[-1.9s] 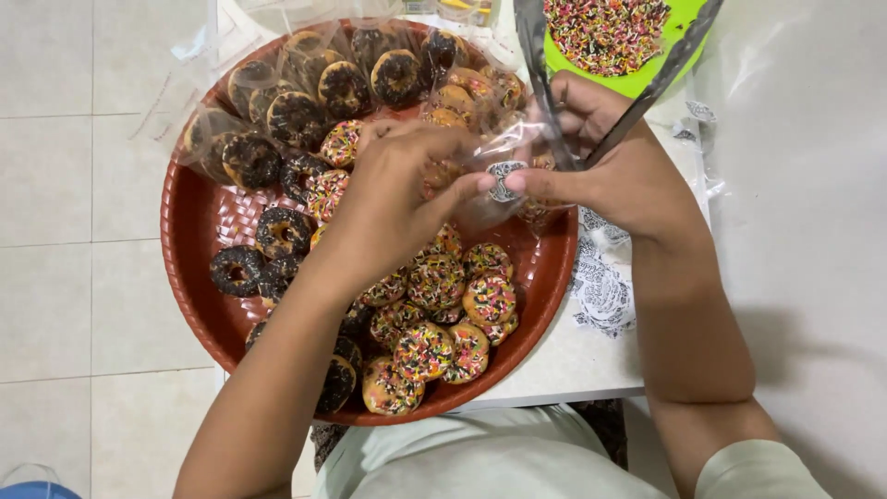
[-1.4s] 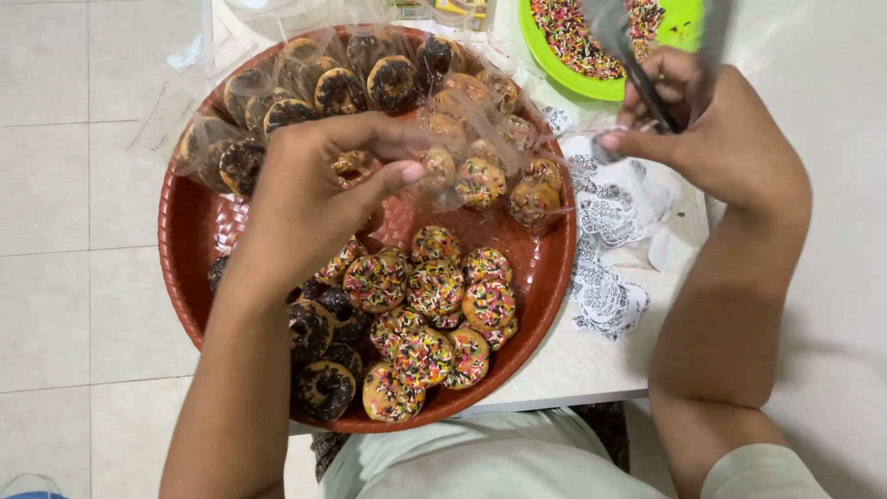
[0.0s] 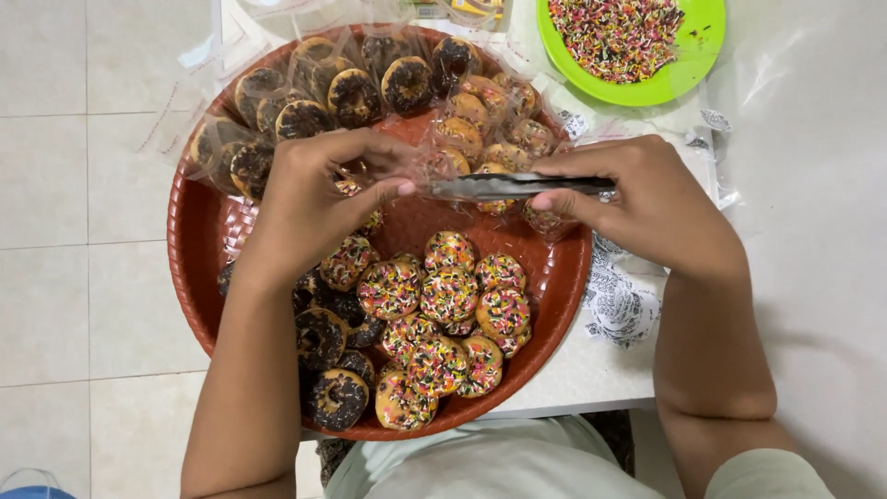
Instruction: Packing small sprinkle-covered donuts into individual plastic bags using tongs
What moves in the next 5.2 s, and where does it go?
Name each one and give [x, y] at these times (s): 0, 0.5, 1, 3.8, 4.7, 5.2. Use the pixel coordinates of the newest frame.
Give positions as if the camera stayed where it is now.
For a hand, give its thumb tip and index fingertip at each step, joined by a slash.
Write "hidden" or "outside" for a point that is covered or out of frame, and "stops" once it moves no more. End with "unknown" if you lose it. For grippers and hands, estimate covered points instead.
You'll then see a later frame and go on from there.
metal tongs: [516, 186] [502, 191] [521, 187] [535, 177] [541, 192] [536, 195]
clear plastic bag: [450, 187] [466, 199] [482, 195] [478, 177] [497, 190] [491, 197]
left hand: [415, 197]/[413, 159] [433, 206]/[439, 172] [450, 209]/[433, 170] [757, 491]/[752, 461] [466, 203]/[485, 178] [471, 217]/[490, 167]
right hand: [536, 204]/[526, 173] [510, 210]/[507, 176] [531, 207]/[521, 183] [544, 198]/[534, 165] [537, 210]/[524, 179] [535, 216]/[524, 182]

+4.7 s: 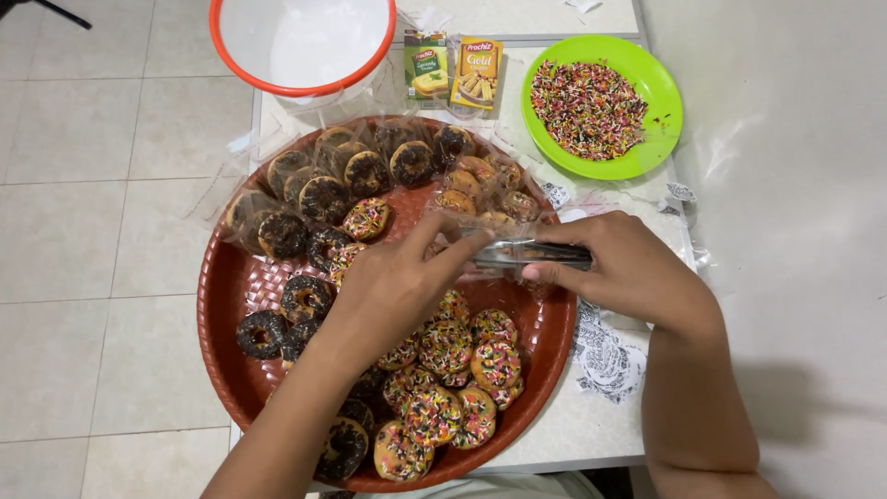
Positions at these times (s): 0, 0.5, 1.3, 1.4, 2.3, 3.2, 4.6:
metal tongs: [527, 254] [522, 256] [551, 236] [560, 235] [570, 256] [576, 302] [557, 333]
clear plastic bag: [488, 252] [483, 258] [363, 220] [348, 216] [358, 245] stops
left hand: [461, 263]/[477, 241] [466, 275]/[481, 233] [348, 217]/[347, 199] [327, 210]/[326, 191] [347, 240]/[355, 228] stops
right hand: [523, 269]/[512, 243] [520, 275]/[512, 245] [566, 257]/[554, 224] [573, 262]/[566, 225] [581, 279]/[572, 247] [593, 333]/[556, 272] [577, 362]/[541, 313]

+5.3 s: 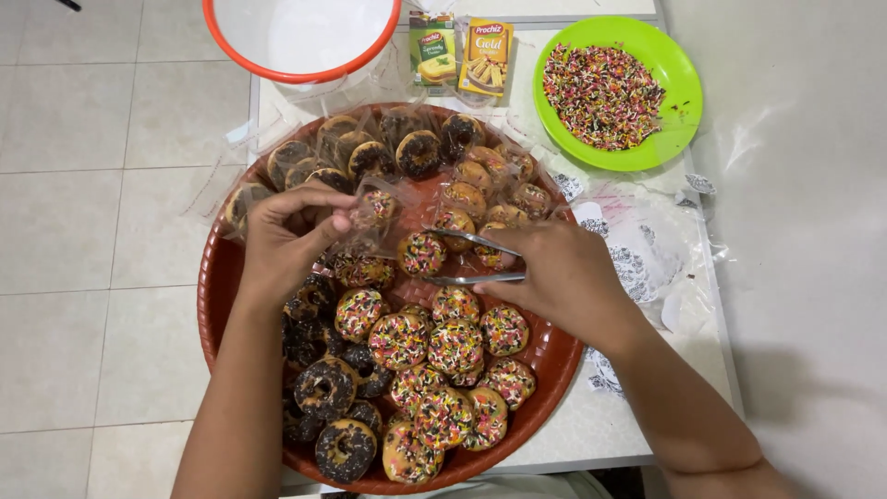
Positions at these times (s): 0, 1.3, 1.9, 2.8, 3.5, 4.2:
metal tongs: [478, 259] [517, 266] [546, 260] [552, 265] [551, 263] [571, 271]
right hand: [491, 287]/[487, 235] [533, 295]/[523, 228] [558, 286]/[546, 244] [558, 296]/[547, 241] [559, 302]/[546, 226] [581, 290]/[562, 248]

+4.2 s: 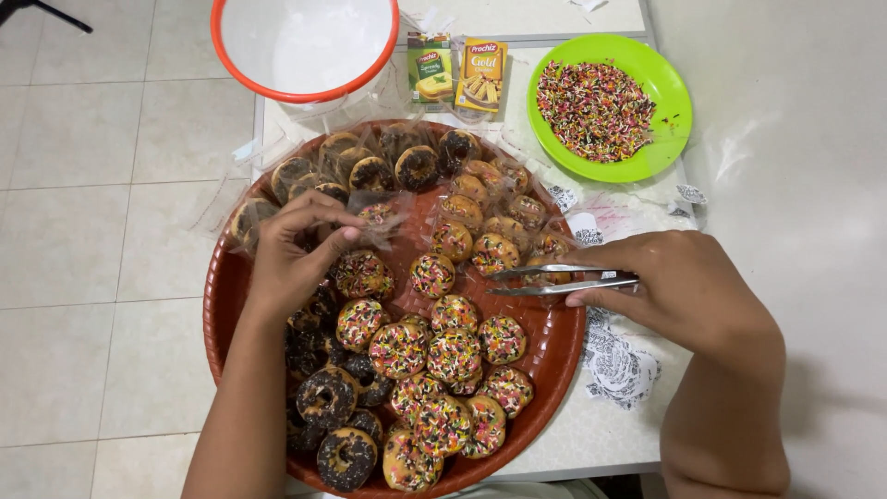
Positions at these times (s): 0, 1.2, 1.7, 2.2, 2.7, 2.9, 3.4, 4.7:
metal tongs: [565, 280] [497, 269] [476, 266] [480, 262] [476, 266] [475, 264] [476, 266] [554, 227]
clear plastic bag: [377, 227] [379, 219] [383, 223] [382, 219] [384, 221] [383, 218] [395, 223] [409, 228]
rainbow sprinkle donut: [432, 274] [432, 274] [432, 274] [432, 274] [432, 274] [432, 274] [422, 277] [468, 235]
left hand: [359, 230]/[361, 222] [354, 222]/[356, 215] [360, 225]/[362, 219] [363, 216]/[366, 210] [370, 222]/[368, 216] [367, 219]/[366, 213] [370, 222]/[371, 214] [390, 233]/[388, 220]
right hand: [575, 299]/[557, 258] [511, 293]/[496, 246] [497, 284]/[478, 237] [495, 284]/[482, 239] [492, 287]/[479, 239] [492, 285]/[483, 240] [489, 287]/[481, 243] [578, 258]/[567, 198]

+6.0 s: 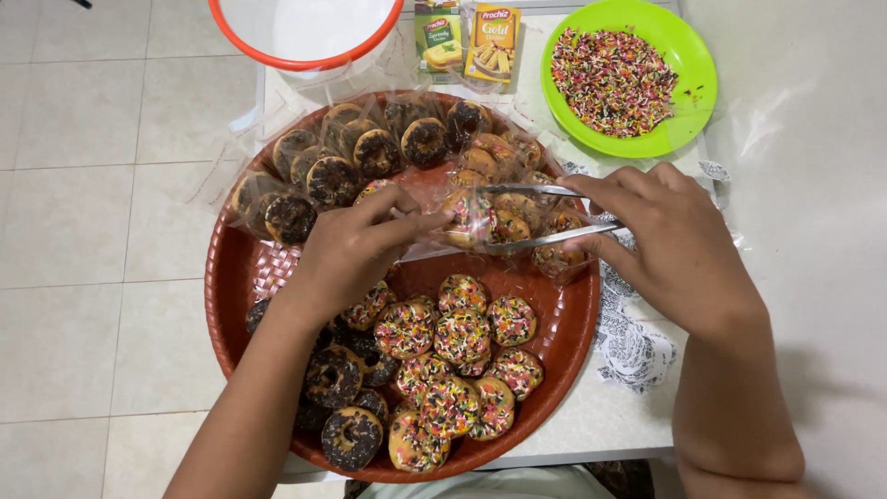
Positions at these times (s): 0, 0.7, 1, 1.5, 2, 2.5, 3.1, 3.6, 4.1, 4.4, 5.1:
metal tongs: [549, 215] [543, 217] [544, 217] [554, 209] [541, 200] [518, 216] [591, 165] [677, 105] [644, 163] [640, 163] [659, 157]
clear plastic bag: [446, 226] [438, 221] [439, 234] [445, 220] [440, 220] [433, 226] [435, 221] [423, 222] [430, 226] stops
rainbow sprinkle donut: [470, 219] [463, 218] [464, 220] [461, 209] [444, 210] [420, 230] [432, 227] [422, 226] [430, 232] stops
left hand: [420, 231]/[446, 215] [446, 238]/[430, 168] [447, 242]/[440, 179] [452, 224]/[446, 161] [442, 225]/[439, 155] [448, 233]/[453, 164] [439, 212]/[433, 208] [429, 207]/[423, 207] [430, 208]/[427, 206] [432, 204]/[425, 201] [423, 183]/[418, 191]
right hand: [569, 245]/[561, 178] [569, 245]/[560, 185] [579, 234]/[557, 181] [576, 241]/[571, 171] [575, 214]/[569, 172] [547, 217]/[528, 190] [603, 198]/[606, 141] [698, 131]/[694, 153] [620, 208]/[640, 188] [629, 199]/[645, 192] [648, 191]/[651, 175]

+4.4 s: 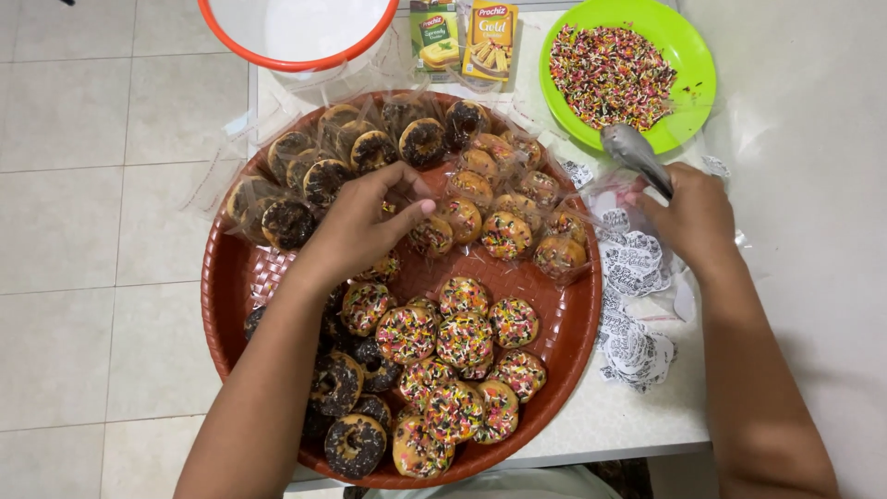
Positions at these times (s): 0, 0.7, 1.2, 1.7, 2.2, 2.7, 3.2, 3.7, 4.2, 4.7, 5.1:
metal tongs: [640, 161] [660, 154] [724, 150] [797, 106] [556, 114] [494, 167] [624, 111] [561, 135] [534, 175] [553, 159] [515, 198]
clear plastic bag with label: [615, 198] [624, 196] [638, 193] [644, 153] [468, 200] [454, 211] [466, 206] [476, 220] [487, 240] [491, 256] [465, 241]
round white sticker: hidden hidden hidden [613, 149] [446, 211] [468, 218] hidden hidden hidden hidden hidden
left hand: [433, 207]/[426, 203] [425, 186]/[419, 193] [433, 198]/[427, 199] [436, 200]/[430, 189] [450, 214]/[456, 216] [465, 228]/[457, 218] [450, 215]/[447, 215] [456, 234]/[454, 232] [471, 251]/[472, 238] [472, 263]/[470, 246] [468, 244]/[459, 219]
right hand: [629, 196]/[645, 189] [649, 188]/[652, 173] [678, 178]/[690, 166] [706, 113]/[734, 123] [506, 162]/[519, 157] [481, 213]/[485, 197] [604, 171]/[615, 157] [523, 195]/[518, 175] [521, 232]/[497, 234] [535, 243]/[511, 242] [496, 245]/[489, 232]

